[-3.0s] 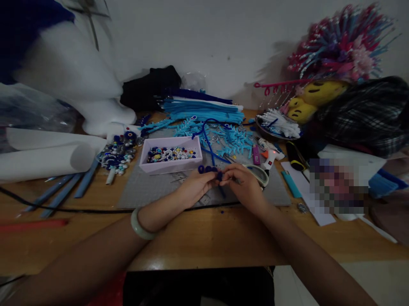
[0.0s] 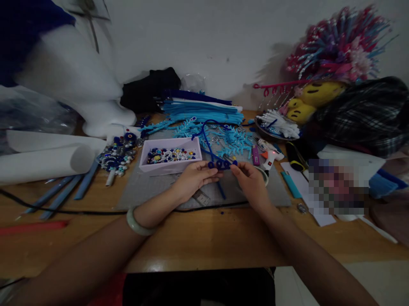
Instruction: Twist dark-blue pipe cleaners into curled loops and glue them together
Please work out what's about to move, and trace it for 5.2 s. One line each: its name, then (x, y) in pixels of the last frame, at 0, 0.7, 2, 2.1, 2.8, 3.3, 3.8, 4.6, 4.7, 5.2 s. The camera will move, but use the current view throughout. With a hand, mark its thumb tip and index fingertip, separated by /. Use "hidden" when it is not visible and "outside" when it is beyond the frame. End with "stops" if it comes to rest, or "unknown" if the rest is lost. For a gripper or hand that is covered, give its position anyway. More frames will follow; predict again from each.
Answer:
looped dark-blue pipe cleaner: (222, 165) (223, 170) (214, 173) (215, 171) (215, 174) (217, 174) (219, 168) (222, 166) (223, 166) (216, 169)
left hand: (218, 171)/(218, 168) (222, 173)/(221, 176) (223, 176)/(220, 178) (223, 176)/(220, 176) (224, 177)/(222, 177) (224, 178)/(222, 178) (219, 172)/(217, 169) (219, 176)/(221, 173) (218, 174)/(219, 171) (222, 172)/(216, 174)
right hand: (231, 166)/(231, 170) (226, 173)/(229, 181) (225, 175)/(227, 181) (225, 174)/(227, 180) (224, 176)/(224, 178) (226, 177)/(226, 180) (223, 172)/(224, 178) (231, 167)/(232, 170) (232, 168)/(232, 171) (224, 172)/(226, 178)

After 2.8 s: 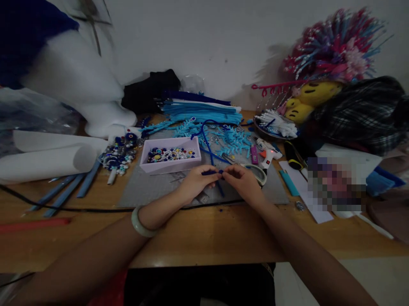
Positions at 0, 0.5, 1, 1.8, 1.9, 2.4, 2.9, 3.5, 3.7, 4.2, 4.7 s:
looped dark-blue pipe cleaner: (214, 172) (216, 172) (218, 166) (221, 164) (221, 164) (215, 167) (214, 168) (212, 173) (212, 170) (206, 164) (207, 169)
white-handled scissors: (256, 173) (256, 173) (256, 173) (256, 173) (256, 173) (256, 173) (256, 173) (247, 175) (244, 176) (255, 181) (223, 194)
left hand: (223, 175)/(221, 175) (223, 175)/(221, 176) (218, 170)/(216, 167) (218, 174)/(220, 171) (217, 171)/(218, 169) (221, 170)/(215, 172) (221, 172)/(217, 173) (221, 176)/(219, 178) (221, 170)/(218, 171) (212, 159)/(211, 159) (214, 162)/(212, 164)
right hand: (223, 174)/(223, 176) (225, 175)/(225, 177) (222, 170)/(223, 175) (230, 165)/(231, 168) (230, 166)/(231, 169) (223, 170)/(225, 176) (222, 173)/(226, 179) (229, 176)/(230, 172) (246, 179)/(249, 176) (256, 175)/(249, 187) (213, 198)/(216, 195)

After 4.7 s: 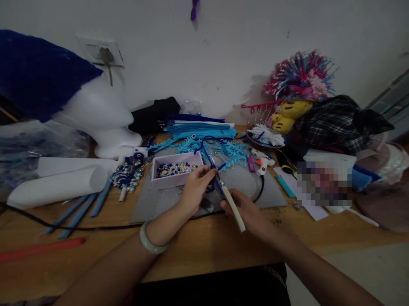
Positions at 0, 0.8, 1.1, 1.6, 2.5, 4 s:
looped dark-blue pipe cleaner: (212, 178) (211, 181) (217, 181) (217, 184) (220, 190) (221, 194)
white-handled scissors: (228, 197) (225, 195) (239, 180) (250, 179) stops
left hand: (218, 171)/(215, 173) (216, 170)/(214, 174) (219, 174)/(216, 173) (223, 180)/(219, 178) (227, 182)/(224, 187) (225, 180)/(225, 184)
right hand: (220, 203)/(221, 201) (216, 196)/(219, 201) (237, 182)/(239, 184) (220, 180)/(220, 182) (225, 183)/(225, 185) (225, 181)/(224, 179)

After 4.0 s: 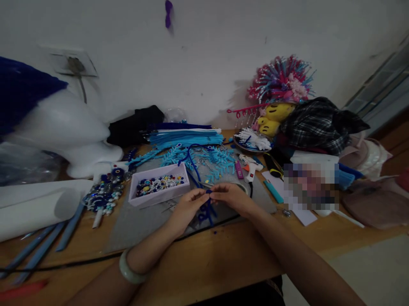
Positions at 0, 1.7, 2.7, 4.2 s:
looped dark-blue pipe cleaner: (206, 208) (219, 182) stops
bent dark-blue pipe cleaner: (193, 145) hidden (199, 182) (196, 162)
left hand: (210, 193)/(211, 196) (208, 206)/(212, 199) (175, 200)/(180, 195) (163, 190)/(165, 199)

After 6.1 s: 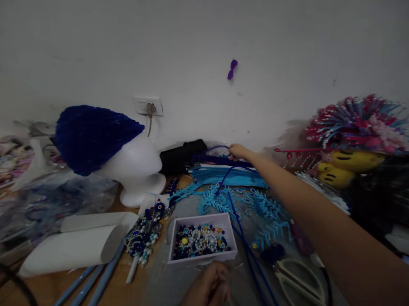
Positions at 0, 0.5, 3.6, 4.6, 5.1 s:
bundle of dark-blue pipe cleaners: (221, 160) (228, 145) (260, 180) stops
long dark-blue pipe cleaner: (219, 147) (266, 94) outside (264, 270) (260, 277)
left hand: (226, 280)/(228, 286) (226, 277)/(227, 278) outside/(274, 303) outside outside
right hand: (223, 147)/(223, 146) (252, 105)/(250, 105) outside outside outside

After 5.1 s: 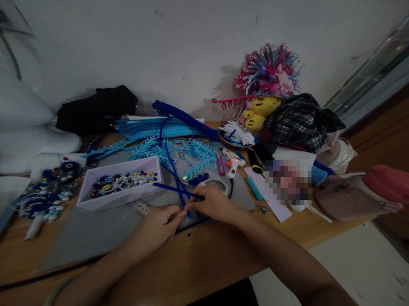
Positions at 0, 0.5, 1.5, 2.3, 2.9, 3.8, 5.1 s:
long dark-blue pipe cleaner: (181, 191) (195, 179) (200, 174) (197, 173) (200, 172) (243, 154) (189, 186)
thin metal rod: hidden (188, 204) (187, 207) (189, 200) (189, 197) (188, 196) (177, 192)
left hand: (185, 212)/(176, 229) (185, 210)/(172, 230) (183, 217)/(165, 228) (184, 211)/(169, 229) (184, 209)/(169, 229) (185, 211)/(168, 230) (178, 198)/(175, 211)
right hand: (185, 207)/(190, 208) (189, 197)/(194, 197) (199, 191)/(201, 192) (201, 185)/(202, 187) (200, 183)/(200, 184) (243, 169)/(241, 173) (199, 191)/(190, 192)

